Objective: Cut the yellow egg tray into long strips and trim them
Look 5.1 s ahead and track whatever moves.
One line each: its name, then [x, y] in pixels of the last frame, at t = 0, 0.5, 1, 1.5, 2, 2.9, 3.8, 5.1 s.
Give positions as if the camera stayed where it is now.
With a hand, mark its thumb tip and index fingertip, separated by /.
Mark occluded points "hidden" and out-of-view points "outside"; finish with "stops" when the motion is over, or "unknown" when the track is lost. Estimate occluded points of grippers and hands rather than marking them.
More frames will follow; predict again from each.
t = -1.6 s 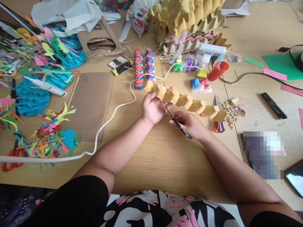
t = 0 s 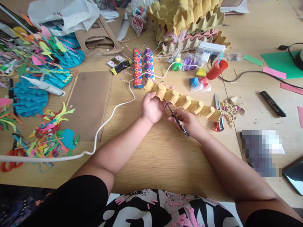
yellow egg tray strip: [181, 100] [181, 100] [185, 99] [192, 92] [190, 93] [183, 83] [179, 76] [171, 82]
black-handled scissors: [177, 119] [175, 119] [176, 118] [194, 103] [198, 103] [193, 102] [190, 102] [190, 108]
left hand: [155, 89]/[166, 84] [156, 90]/[166, 86] [155, 89]/[164, 83] [170, 98]/[166, 81] [166, 90]/[175, 93] [174, 105]/[173, 97] [174, 104]/[174, 90] [162, 95]/[168, 85]
right hand: [166, 119]/[175, 121] [166, 119]/[175, 121] [167, 120]/[174, 117] [186, 102]/[186, 102] [187, 102]/[190, 105] [182, 105]/[186, 99] [178, 110]/[183, 100] [177, 111]/[183, 102]

